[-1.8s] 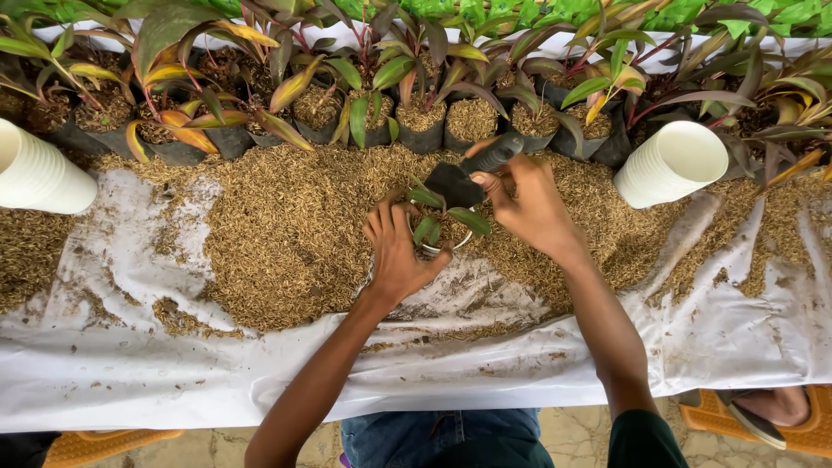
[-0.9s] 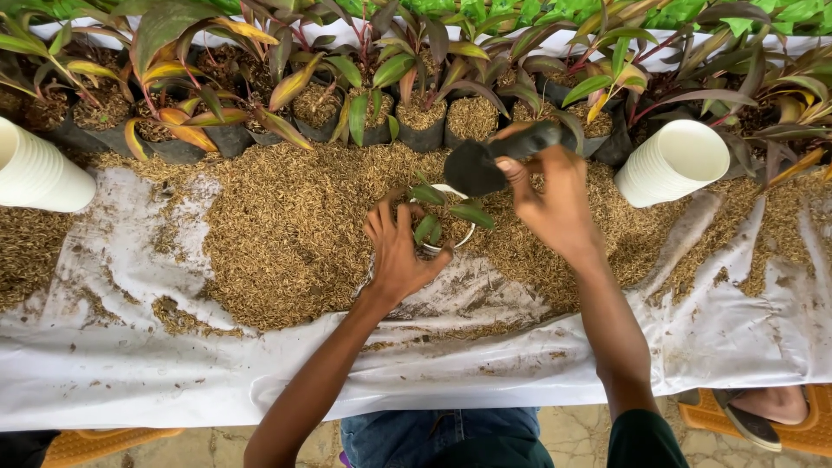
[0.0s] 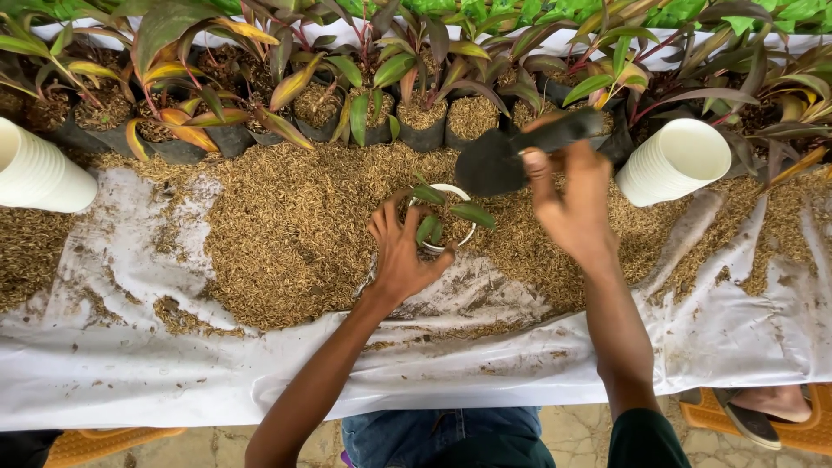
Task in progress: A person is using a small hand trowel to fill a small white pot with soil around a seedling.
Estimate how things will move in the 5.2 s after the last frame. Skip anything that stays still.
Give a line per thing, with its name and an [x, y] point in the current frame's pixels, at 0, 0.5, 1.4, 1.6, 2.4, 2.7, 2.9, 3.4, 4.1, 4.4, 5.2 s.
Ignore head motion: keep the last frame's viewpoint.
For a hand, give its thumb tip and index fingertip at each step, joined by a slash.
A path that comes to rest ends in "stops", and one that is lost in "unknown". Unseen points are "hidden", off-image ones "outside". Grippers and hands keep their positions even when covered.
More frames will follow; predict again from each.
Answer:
black hand trowel: [520, 148] [504, 197] [504, 184] [504, 191] [506, 192] [495, 199] [491, 203] [498, 195] [499, 189] [511, 178] [493, 199]
right hand: [532, 152]/[526, 130] [510, 195]/[507, 174] [502, 191]/[515, 182] [499, 195]/[516, 191] [500, 197]/[521, 183] [495, 204]/[517, 189] [492, 211]/[511, 198] [499, 201]/[517, 192] [494, 199]/[511, 199] [500, 176]/[523, 181] [487, 210]/[498, 204]

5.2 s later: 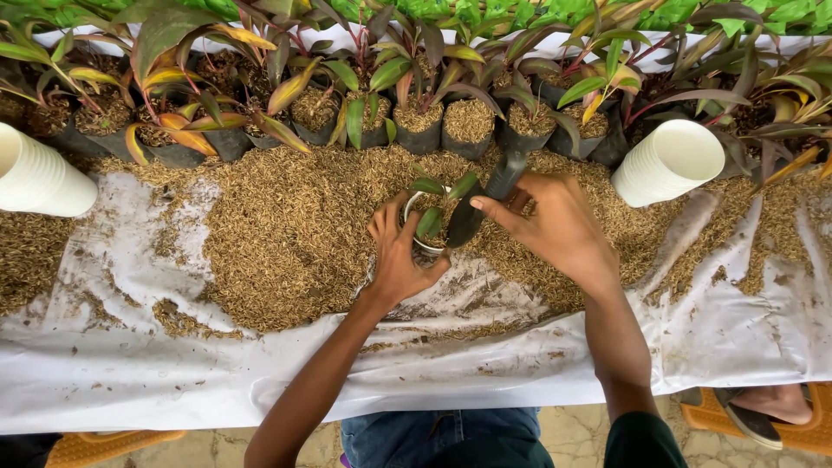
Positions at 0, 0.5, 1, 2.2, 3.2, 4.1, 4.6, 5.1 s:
black hand trowel: [487, 199] [486, 201] [487, 195] [489, 194] [486, 193] [511, 169] [495, 180] [496, 171]
left hand: [445, 253]/[430, 226] [445, 254]/[428, 225] [444, 256]/[429, 225] [445, 257]/[420, 205] [455, 254]/[417, 200] [459, 251]/[433, 222] [454, 253]/[434, 215] [453, 254]/[435, 208]
right hand: [481, 210]/[492, 205] [484, 197]/[498, 188] [486, 194]/[499, 189] [482, 203]/[497, 204] [481, 209]/[492, 200] [509, 161]/[527, 160] [495, 182]/[503, 171] [500, 175]/[506, 159]

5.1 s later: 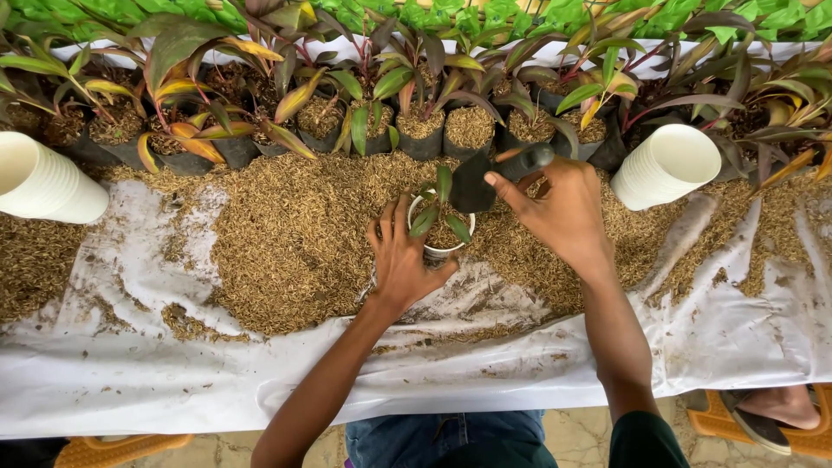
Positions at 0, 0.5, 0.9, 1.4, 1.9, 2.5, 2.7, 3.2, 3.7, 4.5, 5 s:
black hand trowel: [495, 175] [486, 188] [486, 190] [491, 184] [487, 191] [498, 179] [487, 184] [495, 181] [507, 174] [505, 172] [490, 185]
left hand: [455, 257]/[437, 213] [455, 257]/[435, 214] [456, 254]/[433, 214] [456, 256]/[433, 222] [458, 255]/[434, 233] [457, 256]/[434, 236] [456, 256]/[433, 235] [458, 254]/[433, 217] [452, 254]/[432, 213] [455, 258]/[424, 211] [449, 257]/[421, 212]
right hand: [500, 179]/[505, 164] [494, 197]/[491, 180] [495, 192]/[494, 175] [498, 187]/[497, 171] [494, 196]/[497, 184] [497, 183]/[503, 174] [487, 193]/[489, 185] [498, 187]/[504, 178] [503, 169]/[516, 167] [501, 172]/[515, 167] [486, 191]/[505, 189]

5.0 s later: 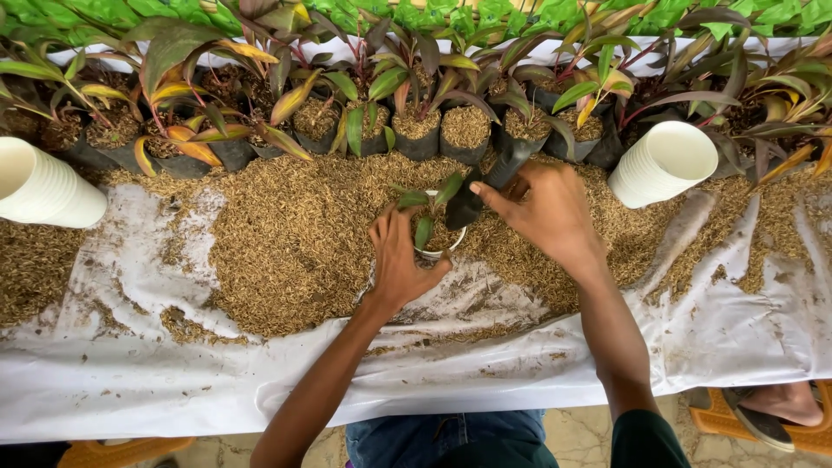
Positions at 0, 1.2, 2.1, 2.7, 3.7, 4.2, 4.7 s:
left hand: [446, 257]/[418, 213] [446, 251]/[407, 206] [448, 252]/[401, 201] [445, 249]/[405, 202] [447, 249]/[426, 223] [447, 248]/[427, 223] [456, 250]/[418, 217]
right hand: [481, 191]/[500, 189] [484, 174]/[507, 170] [488, 182]/[503, 179] [484, 186]/[499, 179] [487, 190]/[497, 177] [490, 179]/[501, 167] [493, 179]/[489, 163]

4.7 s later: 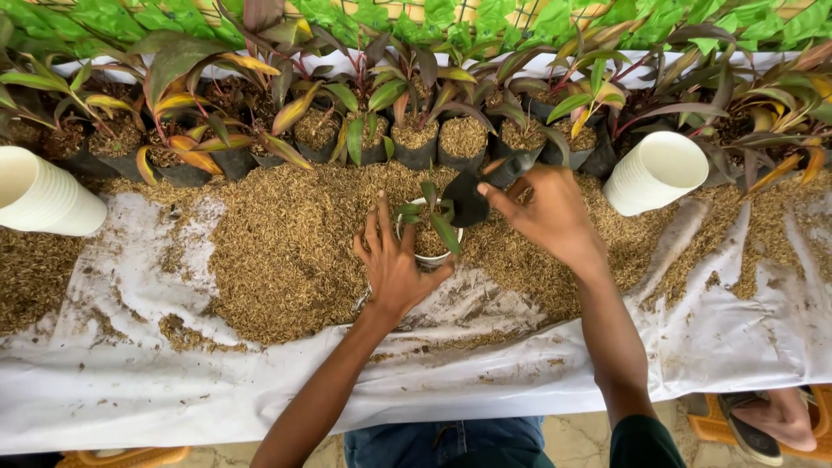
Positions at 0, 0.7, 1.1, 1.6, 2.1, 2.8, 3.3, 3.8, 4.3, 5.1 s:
black hand trowel: [484, 187] [475, 191] [476, 190] [475, 195] [469, 198] [468, 194] stops
left hand: [454, 257]/[416, 225] [449, 257]/[416, 218] [442, 261]/[415, 215] [417, 239]/[413, 213] [421, 230]/[417, 228] [425, 235]/[422, 236] stops
right hand: [490, 188]/[486, 173] [486, 199]/[475, 179] [483, 201]/[476, 181] [482, 203]/[483, 192] [478, 209]/[474, 192] [474, 203]/[475, 192] [475, 196]/[482, 184] [474, 199]/[480, 184] [467, 205]/[468, 190] [474, 198]/[472, 180]

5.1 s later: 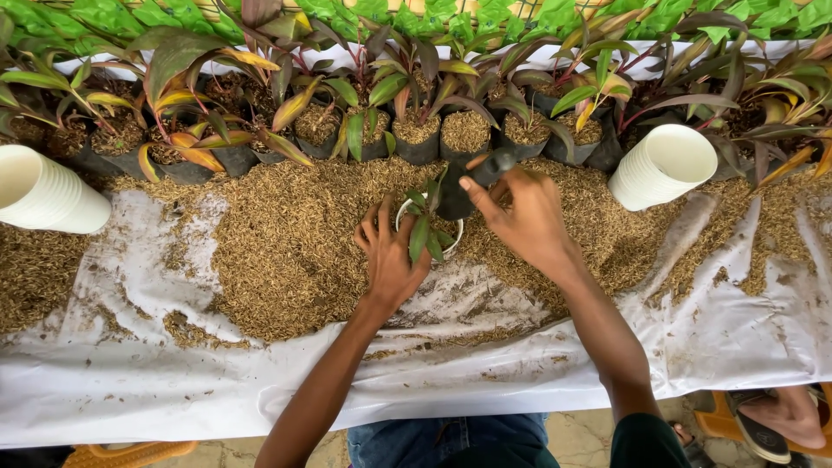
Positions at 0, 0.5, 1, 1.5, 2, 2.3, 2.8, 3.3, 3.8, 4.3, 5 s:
black hand trowel: [471, 183] [464, 190] [468, 191] [477, 185] [474, 200] [486, 188] [487, 186] [479, 198] [477, 202] [470, 207] [469, 202]
left hand: [428, 238]/[420, 220] [428, 242]/[420, 222] [424, 242]/[420, 219] [424, 244]/[423, 228] [424, 244]/[423, 228] [429, 247]/[425, 233] [443, 252]/[439, 243] [426, 258]/[429, 213] [421, 265]/[427, 205] stops
right hand: [475, 194]/[473, 175] [469, 204]/[466, 185] [474, 200]/[472, 182] [478, 192]/[485, 176] [479, 208]/[483, 201] [486, 196]/[494, 192] [486, 193]/[494, 193] [477, 204]/[487, 204] [465, 204]/[479, 205] [462, 217]/[476, 215] [464, 214]/[480, 217]

